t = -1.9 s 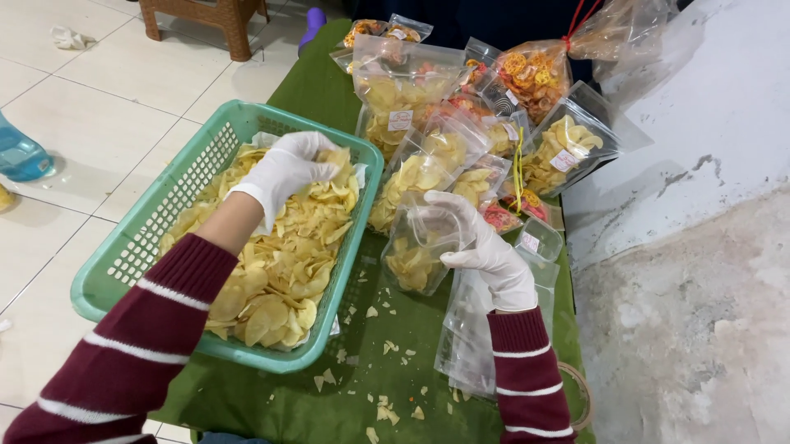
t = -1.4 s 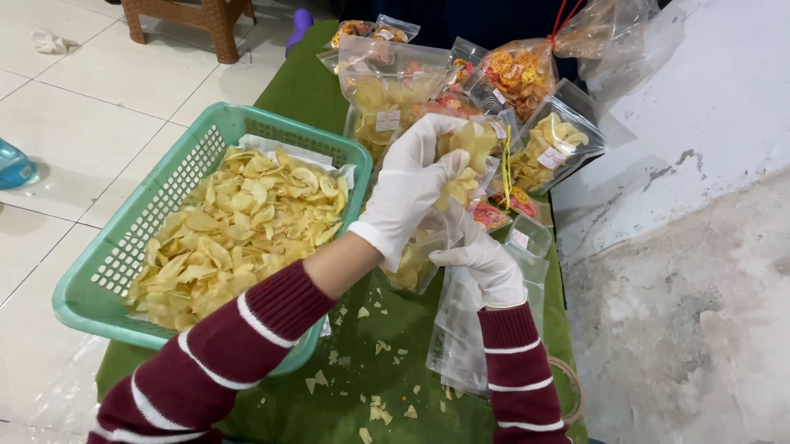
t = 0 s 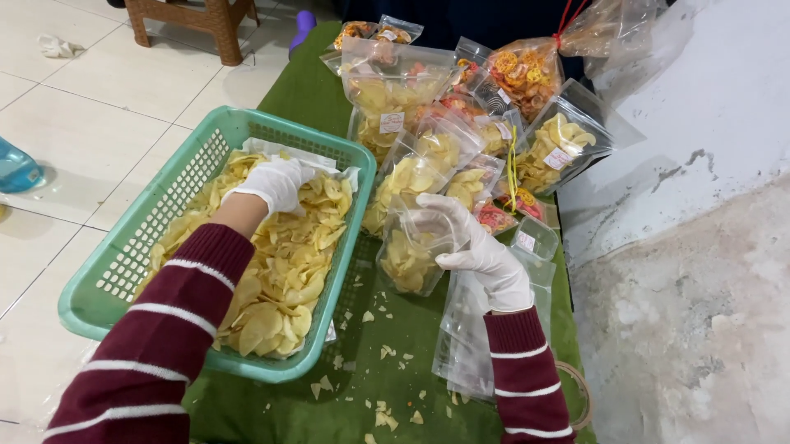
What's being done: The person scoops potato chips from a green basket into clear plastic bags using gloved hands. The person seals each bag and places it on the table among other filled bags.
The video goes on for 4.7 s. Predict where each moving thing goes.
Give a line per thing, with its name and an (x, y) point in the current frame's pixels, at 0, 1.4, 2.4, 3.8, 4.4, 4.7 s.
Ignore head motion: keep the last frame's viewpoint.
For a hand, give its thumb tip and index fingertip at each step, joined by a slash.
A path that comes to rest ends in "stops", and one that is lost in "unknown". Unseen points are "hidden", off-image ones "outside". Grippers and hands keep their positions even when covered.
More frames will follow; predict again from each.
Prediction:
handful of potato chips: hidden hidden hidden hidden (295, 236) (351, 175)
left hand: (305, 212)/(310, 175) (438, 193)/(442, 180) (367, 97)/(360, 96) (287, 319)/(319, 265) (292, 257)/(303, 244) (337, 196)/(342, 179)

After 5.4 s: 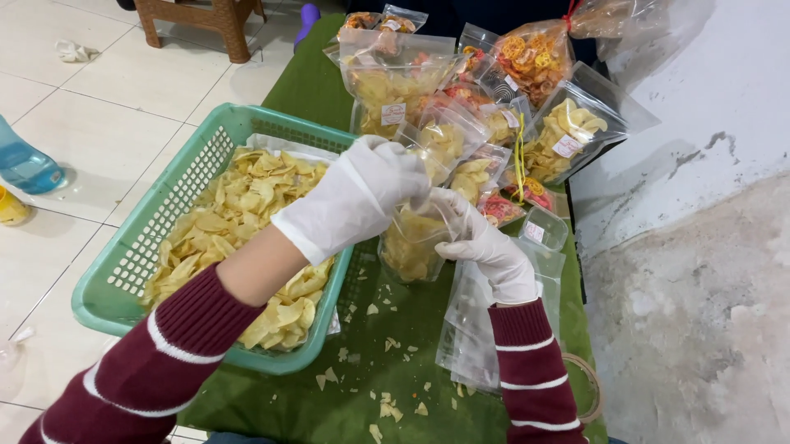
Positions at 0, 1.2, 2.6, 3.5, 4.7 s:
clear plastic zip bag of potato chips: (413, 239) (443, 230) (460, 207) (438, 213) (438, 213)
left hand: (415, 194)/(414, 187) (429, 132)/(438, 130) (448, 170)/(441, 171) (419, 139)/(415, 125) (430, 150)/(423, 136)
right hand: (434, 250)/(424, 189) (477, 197)/(475, 199) (509, 187)/(505, 194) (489, 193)/(485, 197) (473, 190)/(480, 176)

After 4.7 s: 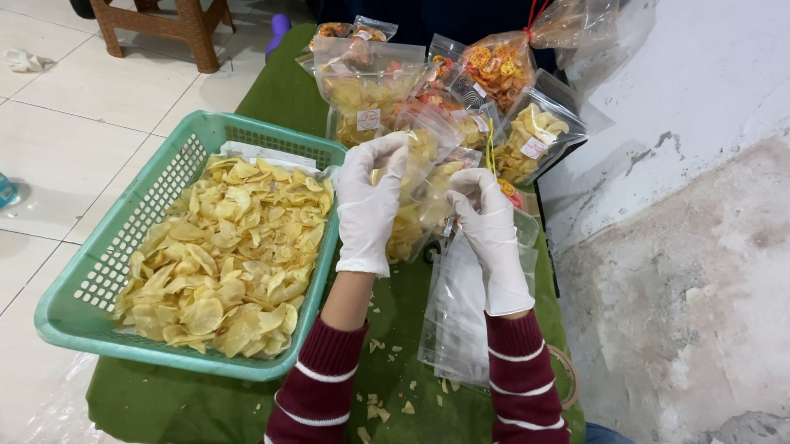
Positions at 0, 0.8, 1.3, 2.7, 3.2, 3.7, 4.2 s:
clear plastic zip bag of potato chips: (417, 212) (428, 208) (433, 204) (407, 218) (407, 216) (407, 215) (417, 222)
handful of potato chips: hidden hidden hidden hidden (293, 192) (357, 126) (435, 169)
left hand: (408, 151)/(400, 138) (419, 167)/(413, 172) (418, 147)/(374, 112) (299, 260)/(308, 232) (291, 210)/(293, 193) (362, 129)/(360, 105) (424, 161)/(429, 147)
right hand: (449, 190)/(455, 176) (447, 193)/(450, 188) (456, 193)/(460, 188) (443, 201)/(445, 200) stops

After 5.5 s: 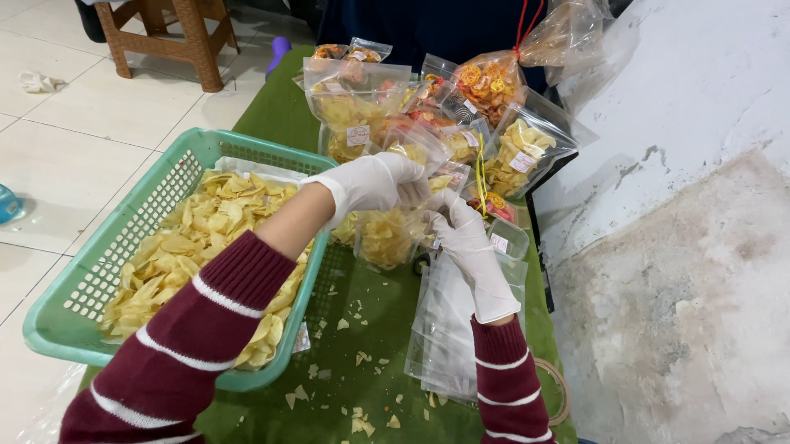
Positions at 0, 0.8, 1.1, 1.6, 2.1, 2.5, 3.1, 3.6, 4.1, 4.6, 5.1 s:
clear plastic zip bag of potato chips: (393, 229) (393, 231) (390, 230) (389, 229) (390, 229) (393, 233) (395, 224) (374, 220) (368, 201) (380, 204) (380, 203)
left hand: (424, 184)/(420, 176) (275, 194)/(274, 188) (234, 263)/(260, 231) (255, 250)/(261, 232) (322, 169)/(325, 162) (414, 187)/(418, 171) (383, 205)/(380, 204) (345, 173)/(352, 179) (328, 151)/(335, 165) (339, 162)/(341, 171) (343, 161)/(341, 173)
right hand: (420, 213)/(423, 213) (427, 219)/(428, 221) (429, 216)/(428, 219) (431, 215)/(430, 217) (428, 216)/(428, 219) (433, 215)/(433, 218) (432, 214)/(432, 218) (421, 206)/(417, 202) (398, 243)/(394, 252) (397, 247)/(380, 240) (396, 242)/(386, 240)

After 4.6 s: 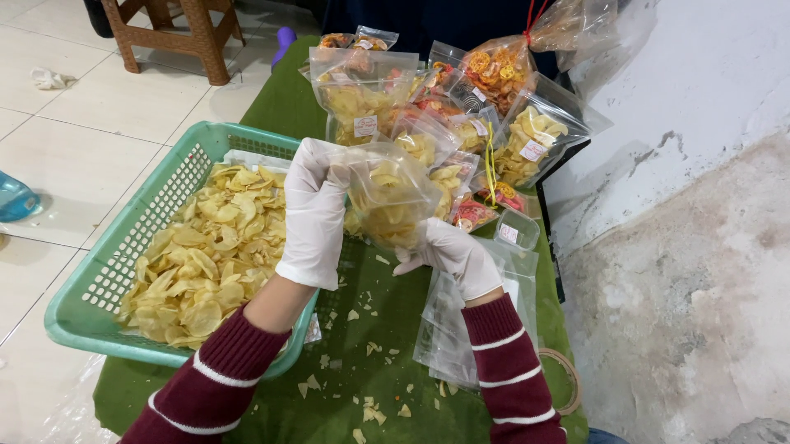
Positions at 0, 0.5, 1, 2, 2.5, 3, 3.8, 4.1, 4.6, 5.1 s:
clear plastic zip bag of potato chips: (388, 195) (388, 194) (393, 197) (359, 163) (365, 163) (364, 165) (341, 150) stops
left hand: (347, 153)/(348, 162) (350, 152)/(349, 164) (361, 154)/(358, 164) (293, 140)/(301, 145) (300, 144)/(311, 149) (287, 150)/(297, 151) (261, 141)/(272, 147) (261, 145)/(271, 151) (251, 149)/(262, 155) (262, 148)/(277, 154)
right hand: (406, 238)/(388, 232) (405, 233)/(394, 231) (402, 238)/(393, 226) (404, 202)/(414, 191) (415, 191)/(415, 186) (403, 215)/(405, 180) (379, 219)/(395, 185) (377, 213)/(391, 177) (387, 225)/(396, 191) (381, 225)/(392, 190)

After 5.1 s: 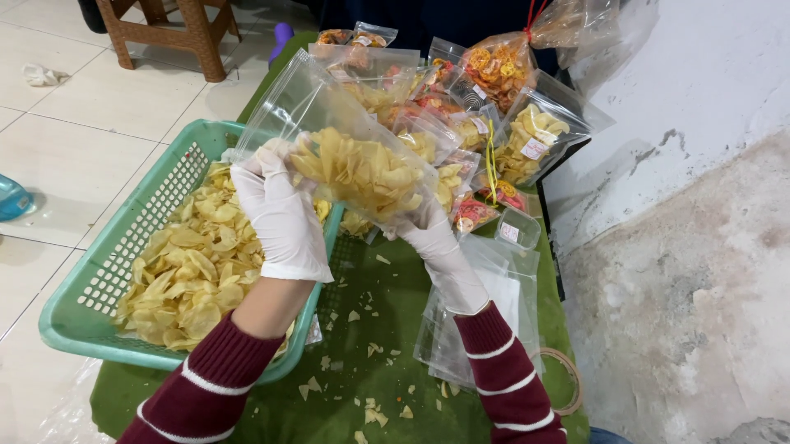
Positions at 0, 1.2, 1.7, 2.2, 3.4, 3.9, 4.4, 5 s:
clear plastic zip bag of potato chips: (341, 152) (363, 161) (368, 159) (367, 163) (394, 217) (385, 219) (389, 235) (388, 230)
left hand: (261, 147)/(276, 153) (290, 149)/(307, 154) (299, 153)/(322, 154) (307, 147)/(324, 155) (371, 204)/(366, 202) (367, 207)/(356, 209) (370, 220)/(356, 216) (371, 209)/(367, 199)
right hand: (382, 225)/(393, 189) (429, 183)/(435, 189) (433, 182)/(435, 183) (427, 195)/(433, 194) (424, 212)/(426, 211) (430, 212)/(426, 218) (430, 225)/(424, 226) (427, 213)/(431, 198)

